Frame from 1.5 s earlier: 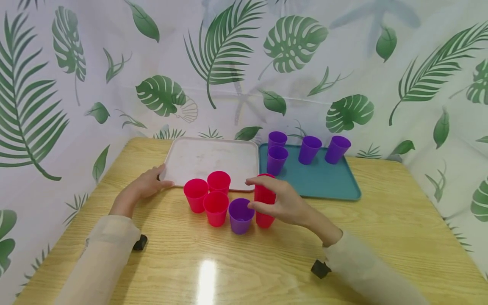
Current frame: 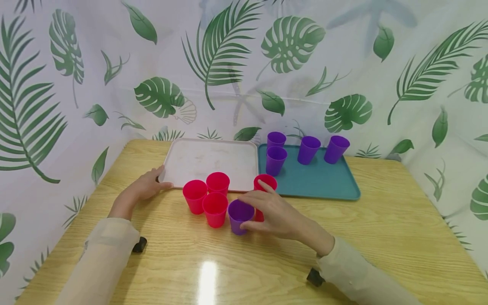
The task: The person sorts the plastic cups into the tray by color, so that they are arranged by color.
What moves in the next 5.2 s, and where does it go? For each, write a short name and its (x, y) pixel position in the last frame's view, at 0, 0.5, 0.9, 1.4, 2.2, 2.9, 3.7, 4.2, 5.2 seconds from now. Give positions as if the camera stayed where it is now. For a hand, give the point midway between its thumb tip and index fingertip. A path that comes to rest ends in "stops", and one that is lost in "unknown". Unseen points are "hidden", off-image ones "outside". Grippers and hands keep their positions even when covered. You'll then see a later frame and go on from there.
purple plastic cup: (241, 216) (242, 209) (243, 192) (250, 172) (288, 149) (306, 153) (302, 162) stops
right hand: (246, 208) (250, 200) (251, 185) (259, 165) (294, 142) (310, 146) (306, 153) (304, 155) (322, 156)

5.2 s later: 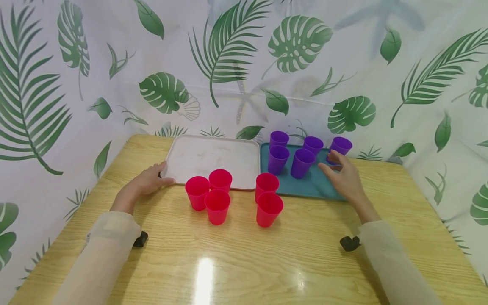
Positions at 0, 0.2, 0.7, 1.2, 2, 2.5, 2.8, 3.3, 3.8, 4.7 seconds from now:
right hand: (325, 157) (331, 159) (346, 165) (353, 176) (347, 182) unknown

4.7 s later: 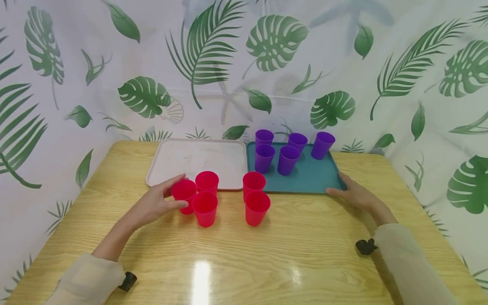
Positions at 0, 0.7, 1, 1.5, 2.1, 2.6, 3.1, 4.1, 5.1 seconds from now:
red plastic cup: (185, 197) (174, 193) (163, 172) (161, 139) (165, 136) (166, 145) stops
left hand: (200, 185) (188, 180) (179, 159) (176, 129) (176, 127) (177, 137) (177, 140) (190, 137) (211, 172)

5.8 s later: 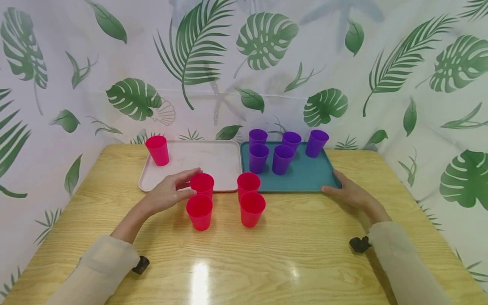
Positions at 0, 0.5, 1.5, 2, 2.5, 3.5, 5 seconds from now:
red plastic cup: (202, 186) (203, 186) (197, 179) (190, 154) (184, 142) (183, 146) (185, 146)
left hand: (211, 178) (213, 179) (211, 168) (202, 145) (196, 132) (195, 138) (193, 125)

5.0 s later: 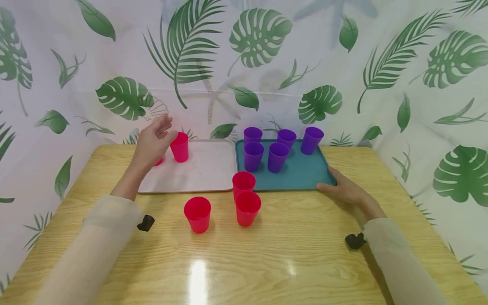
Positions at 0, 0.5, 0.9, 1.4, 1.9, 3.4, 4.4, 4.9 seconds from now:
red plastic cup: (198, 214) (198, 214) (198, 214) (198, 214) (198, 214) (200, 216) (172, 177) (158, 169)
left hand: (186, 125) (197, 150) (200, 165) (201, 178) (205, 185) (217, 201) (189, 163) (175, 155)

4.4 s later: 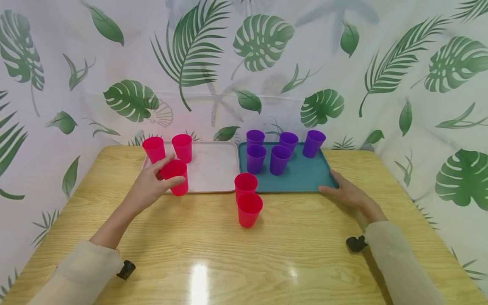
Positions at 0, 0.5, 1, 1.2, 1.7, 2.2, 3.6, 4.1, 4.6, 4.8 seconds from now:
red plastic cup: (175, 177) (162, 169) (160, 167) (165, 166) (166, 165) stops
left hand: (192, 164) (179, 156) (177, 155) (181, 154) unknown

